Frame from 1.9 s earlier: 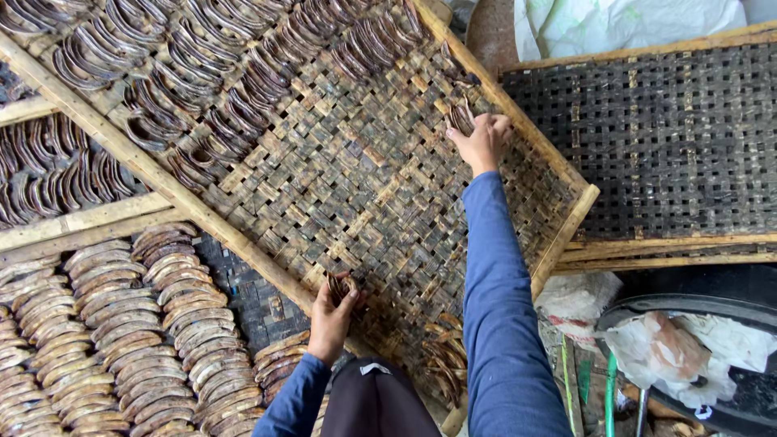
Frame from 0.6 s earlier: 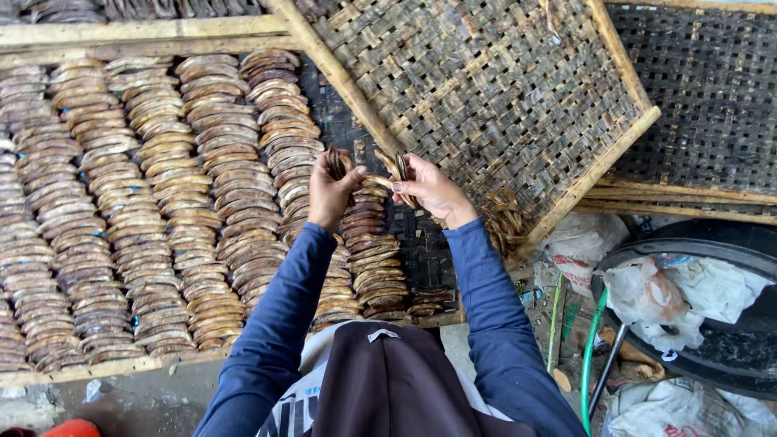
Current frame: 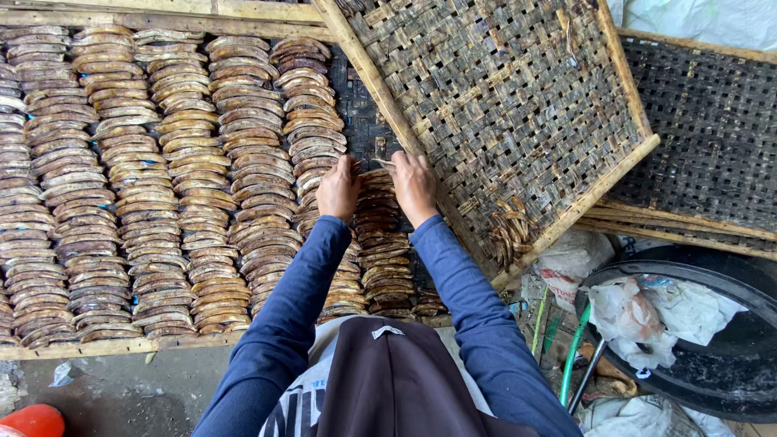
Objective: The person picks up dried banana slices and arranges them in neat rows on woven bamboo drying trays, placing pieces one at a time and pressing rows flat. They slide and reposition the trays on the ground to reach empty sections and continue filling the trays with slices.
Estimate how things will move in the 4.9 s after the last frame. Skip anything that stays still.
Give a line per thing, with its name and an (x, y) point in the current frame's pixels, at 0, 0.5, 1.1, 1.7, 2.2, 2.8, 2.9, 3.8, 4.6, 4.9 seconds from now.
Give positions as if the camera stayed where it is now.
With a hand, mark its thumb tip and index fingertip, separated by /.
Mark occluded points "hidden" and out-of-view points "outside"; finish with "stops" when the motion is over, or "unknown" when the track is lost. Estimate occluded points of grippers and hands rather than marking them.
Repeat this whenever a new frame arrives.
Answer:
handful of dark banana slices: (353, 170) (338, 160) (348, 157) (344, 148) (344, 148) (355, 150) (358, 149) (343, 178) (351, 182) (329, 189)
small bunch of brown banana slices: (387, 164) (384, 154) (419, 130) (377, 151) (379, 155) (375, 157) (378, 159) stops
light brown banana slice: (567, 34) (567, 34) (567, 34) (567, 34) (567, 34) (567, 34) (567, 34) (597, 12) (588, 22) (424, 90)
left hand: (358, 177)/(349, 162) (356, 162)/(341, 156) (355, 170)/(342, 154) (368, 150)/(352, 144) (358, 152)/(339, 143) (358, 151)/(355, 141) (360, 150)/(357, 141) (355, 176)/(347, 172) (363, 180)/(359, 177) (330, 173)/(328, 170)
right hand: (395, 170)/(398, 163) (387, 166)/(384, 155) (410, 136)/(413, 129) (378, 154)/(376, 143) (393, 150)/(388, 143) (395, 160)/(394, 154) (401, 162)/(401, 156) (599, 17)/(612, 13) (594, 12)/(599, 7) (438, 87)/(434, 84)

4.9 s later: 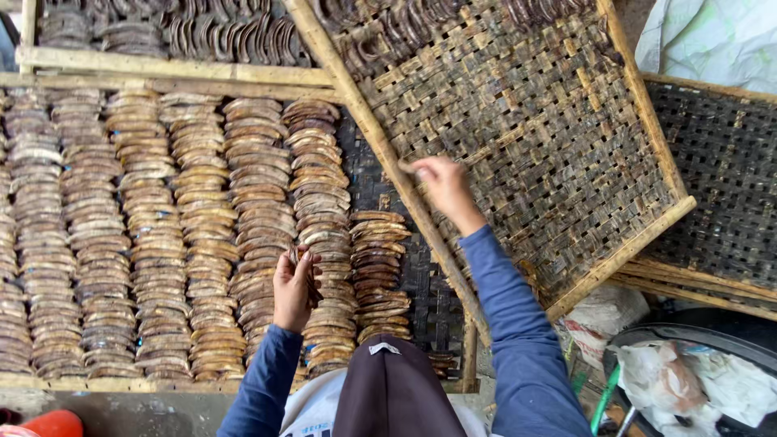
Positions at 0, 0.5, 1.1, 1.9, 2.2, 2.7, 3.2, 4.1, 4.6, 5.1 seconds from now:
handful of dark banana slices: (303, 269) (249, 303) (256, 345) (265, 372) (272, 382) (329, 359) (280, 345) (483, 252) hidden hidden
pile of golden banana slices: (529, 277) (529, 277) (529, 277) (495, 307) (494, 313) (422, 294) (300, 313) (473, 238) (602, 211) (589, 211)
light brown banana slice: (410, 168) (363, 209) (364, 216) (364, 216) (364, 216) (364, 216) (364, 216) (364, 216) hidden hidden
left hand: (305, 254)/(305, 249) (251, 296)/(250, 290) (245, 326)/(250, 317) (260, 349)/(269, 339) (270, 354)/(281, 348) (309, 335)/(338, 323) (287, 324)/(300, 321) (462, 238)/(486, 235) (442, 118)/(418, 83) (403, 81)/(375, 56)
right hand: (420, 171)/(417, 167) (372, 218)/(366, 215) (365, 248)/(349, 225) (474, 358)/(512, 316) (478, 352)/(497, 340) (389, 353)/(395, 330) (281, 361)/(283, 341) (484, 262)/(494, 234) (598, 216)/(634, 205) (637, 142)/(652, 129)

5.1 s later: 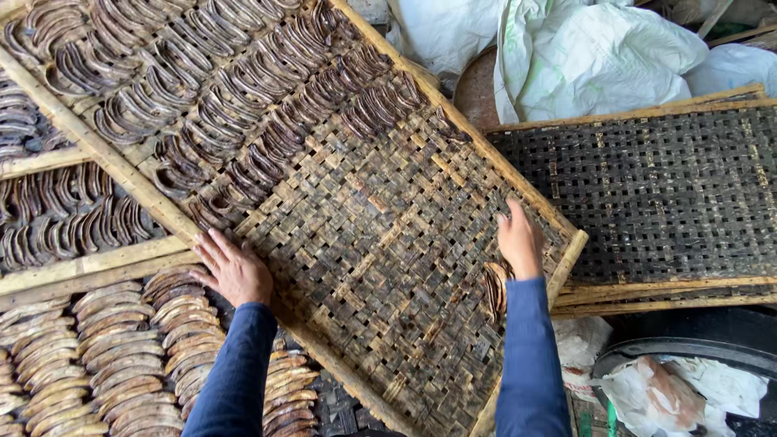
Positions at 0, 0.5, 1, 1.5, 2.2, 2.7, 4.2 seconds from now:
dark banana slice: (449, 126) (437, 113) (456, 125) (484, 278) hidden hidden hidden
bunch of dark curved banana slices: (407, 93) (407, 93) (407, 93) (407, 93) (407, 93) (383, 97) (461, 223)
right hand: (502, 219)/(512, 202) (430, 123)/(432, 111) (452, 107)/(451, 105) (467, 246)/(468, 246) (385, 81)/(416, 61) (377, 100)/(380, 95) (451, 230)/(459, 214)

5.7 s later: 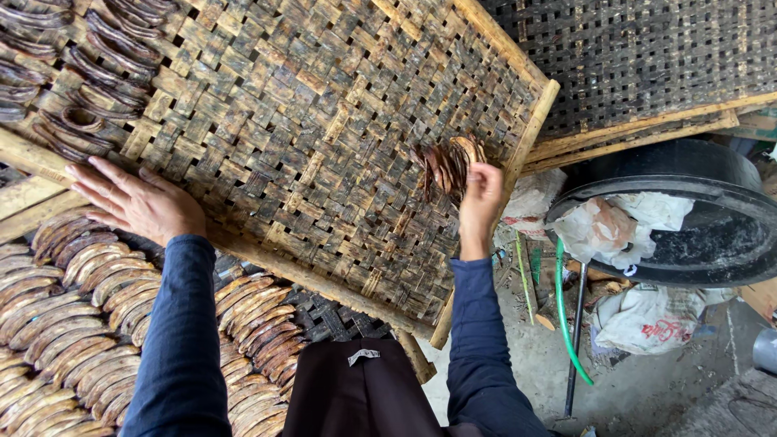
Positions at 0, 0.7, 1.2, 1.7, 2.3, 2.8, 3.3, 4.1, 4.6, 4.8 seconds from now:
woven bamboo tray with dark banana slices: (285, 121) (269, 67) (223, 83) (118, 146) outside outside outside outside outside outside
pile of golden banana slices: (461, 166) outside stops
left hand: (137, 171)/(86, 155) (84, 179)/(83, 189) (10, 256)/outside outside outside outside outside outside outside outside
right hand: (472, 172)/(473, 165) (500, 213)/(494, 216) (499, 256)/(497, 257) (480, 286)/(482, 287) (349, 66)/(383, 91) (342, 280)/(346, 267) (254, 199)/(254, 190) (198, 30)/(198, 27) (72, 222)/(64, 209) (59, 313)/(41, 303)

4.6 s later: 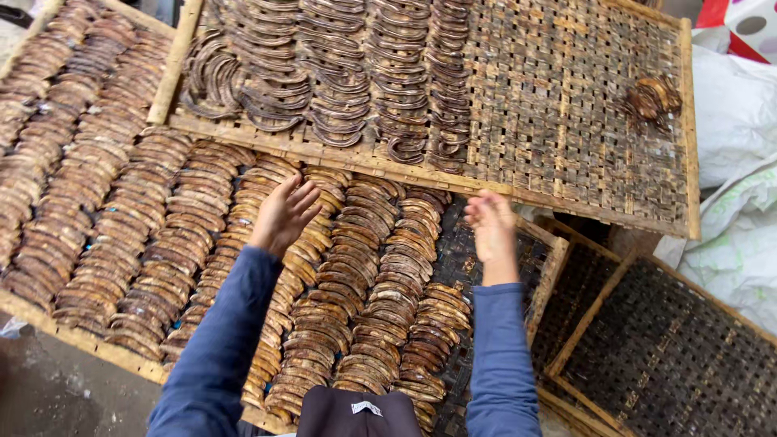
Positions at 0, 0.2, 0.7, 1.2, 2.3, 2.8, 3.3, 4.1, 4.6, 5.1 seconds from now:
few curved brown banana slices: hidden hidden (429, 143) (429, 143) (413, 128) (354, 236) (388, 306) (456, 296) stops
left hand: (290, 174)/(300, 172) (203, 255)/(210, 244) (83, 321)/(69, 314) (41, 279)/(30, 276) (29, 275)/(28, 273) (217, 272)/(214, 214) (389, 293)/(403, 289) (453, 292)/(455, 282) (447, 300)/(455, 286) (440, 284)/(442, 278)
right hand: (480, 201)/(482, 193) (399, 218)/(400, 206) (375, 146)/(388, 137) (348, 111)/(361, 101) (404, 117)/(406, 109) (356, 242)/(354, 225) (426, 339)/(439, 319) (475, 314)/(484, 308) (472, 305)/(478, 302) (479, 307)/(480, 304)

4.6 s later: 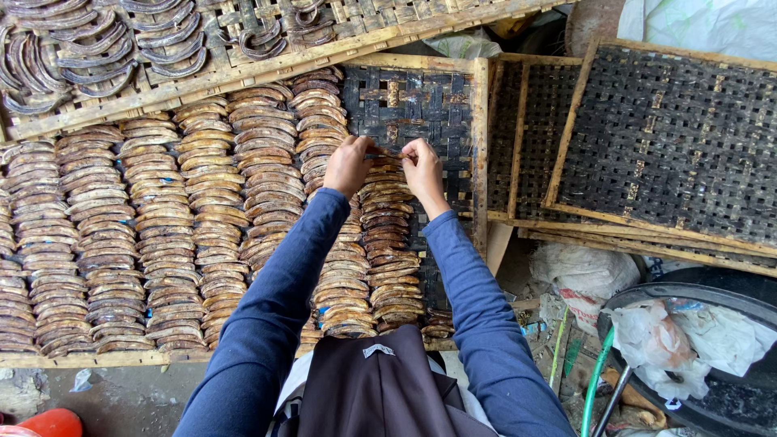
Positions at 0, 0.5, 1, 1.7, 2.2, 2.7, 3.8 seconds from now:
left hand: (373, 159)/(373, 141) (362, 149)/(363, 142) (338, 179)/(335, 170) (355, 136)/(353, 131) (370, 125)/(367, 121) (290, 187)/(286, 177) (248, 169)/(244, 158)
right hand: (403, 153)/(405, 147) (414, 153)/(412, 150) (396, 124)/(394, 111) (380, 140)/(382, 139) (393, 138)/(389, 135) (339, 49)/(336, 31) (309, 25)/(313, 8)

